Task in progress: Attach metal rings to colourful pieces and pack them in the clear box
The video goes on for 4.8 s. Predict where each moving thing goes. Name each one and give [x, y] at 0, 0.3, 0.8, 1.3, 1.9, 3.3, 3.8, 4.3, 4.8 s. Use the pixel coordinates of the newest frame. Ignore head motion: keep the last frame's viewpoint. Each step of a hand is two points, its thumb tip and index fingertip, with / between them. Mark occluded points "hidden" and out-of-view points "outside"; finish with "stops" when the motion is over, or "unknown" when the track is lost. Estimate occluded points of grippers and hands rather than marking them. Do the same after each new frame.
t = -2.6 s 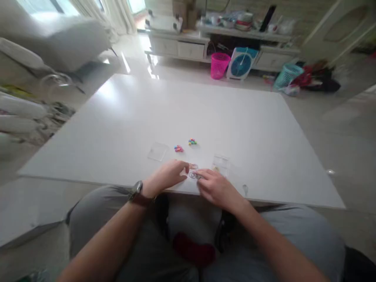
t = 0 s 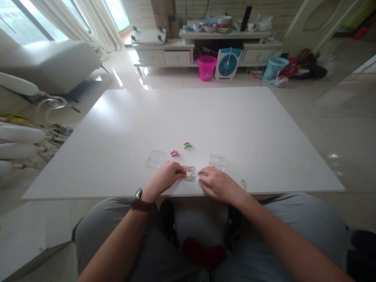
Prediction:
gold ring: hidden hidden [214, 168] [214, 168] [213, 168] [202, 172] stops
left hand: [185, 175]/[187, 177] [182, 176]/[183, 176] [186, 178]/[189, 181] [189, 169]/[190, 172] [190, 169]/[190, 173] [206, 175]/[202, 168] stops
right hand: [203, 184]/[202, 186] [204, 184]/[202, 186] [217, 166]/[215, 167] [214, 175]/[214, 176] [216, 168]/[214, 171] [206, 176]/[203, 179] [206, 173]/[205, 170] stops

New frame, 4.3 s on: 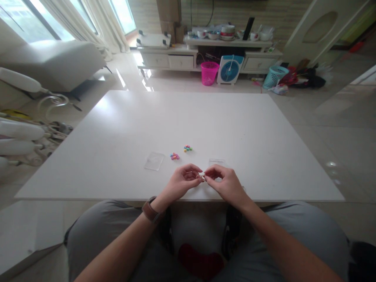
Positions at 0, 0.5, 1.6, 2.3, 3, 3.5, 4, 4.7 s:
gold ring: [203, 179] [202, 179] [202, 176] [196, 175] [185, 181] [185, 181] [185, 181] hidden
left hand: [205, 180]/[202, 174] [206, 181]/[203, 176] [204, 178]/[202, 174] [197, 176]/[195, 173] [185, 180]/[184, 182] [176, 179]/[179, 179] [176, 179]/[182, 178] [184, 180]/[188, 177]
right hand: [206, 177]/[204, 177] [205, 177]/[203, 177] [205, 176]/[202, 176] [206, 175]/[204, 175] [208, 175]/[205, 176] [216, 168]/[213, 170] [219, 166]/[217, 168] [216, 178]/[215, 177]

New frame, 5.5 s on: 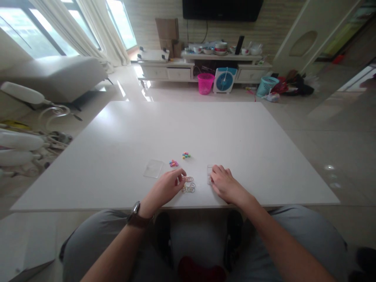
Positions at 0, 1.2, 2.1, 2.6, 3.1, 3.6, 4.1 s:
dark metal ring: [210, 181] [201, 186] [194, 183] [183, 189] stops
left hand: [185, 180]/[186, 180] [203, 190]/[200, 188] [194, 182]/[194, 182] [180, 188]/[180, 189] [177, 182]/[178, 173] [176, 182]/[180, 186] [179, 188]/[182, 190]
right hand: [214, 182]/[213, 182] [200, 188]/[205, 187] [200, 185]/[202, 182] [200, 186]/[202, 183] [211, 172]/[219, 179] [221, 168]/[233, 181] [219, 169]/[234, 182]

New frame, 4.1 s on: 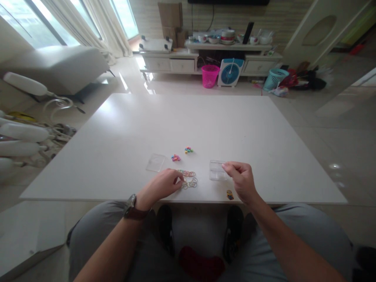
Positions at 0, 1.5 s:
left hand: [181, 182]/[184, 185] [228, 245]/[233, 222]
right hand: [223, 164]/[238, 178] [209, 235]/[212, 234]

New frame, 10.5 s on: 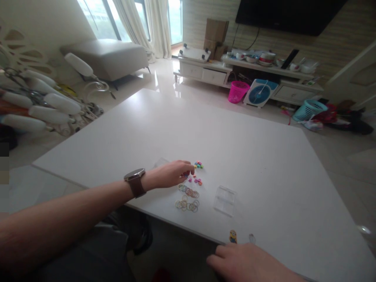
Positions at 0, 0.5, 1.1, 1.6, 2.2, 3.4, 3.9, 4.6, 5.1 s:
small blue piece: [197, 185] [210, 197] [213, 193] [211, 199] hidden hidden [223, 189] [221, 191] hidden
left hand: [187, 177]/[193, 180] [214, 201]/[214, 190] [218, 201]/[216, 192] [215, 202]/[214, 193] [218, 190]/[213, 189] [206, 229]/[223, 224] [195, 180]/[198, 181] [190, 179]/[195, 181] [188, 178]/[190, 181]
right hand: [220, 272]/[219, 271] [217, 201]/[213, 201] [214, 196]/[216, 197] [215, 200]/[211, 201] [216, 196]/[215, 198] [225, 190]/[222, 192] [224, 188]/[228, 194] [222, 191]/[226, 198] [223, 192]/[227, 199]

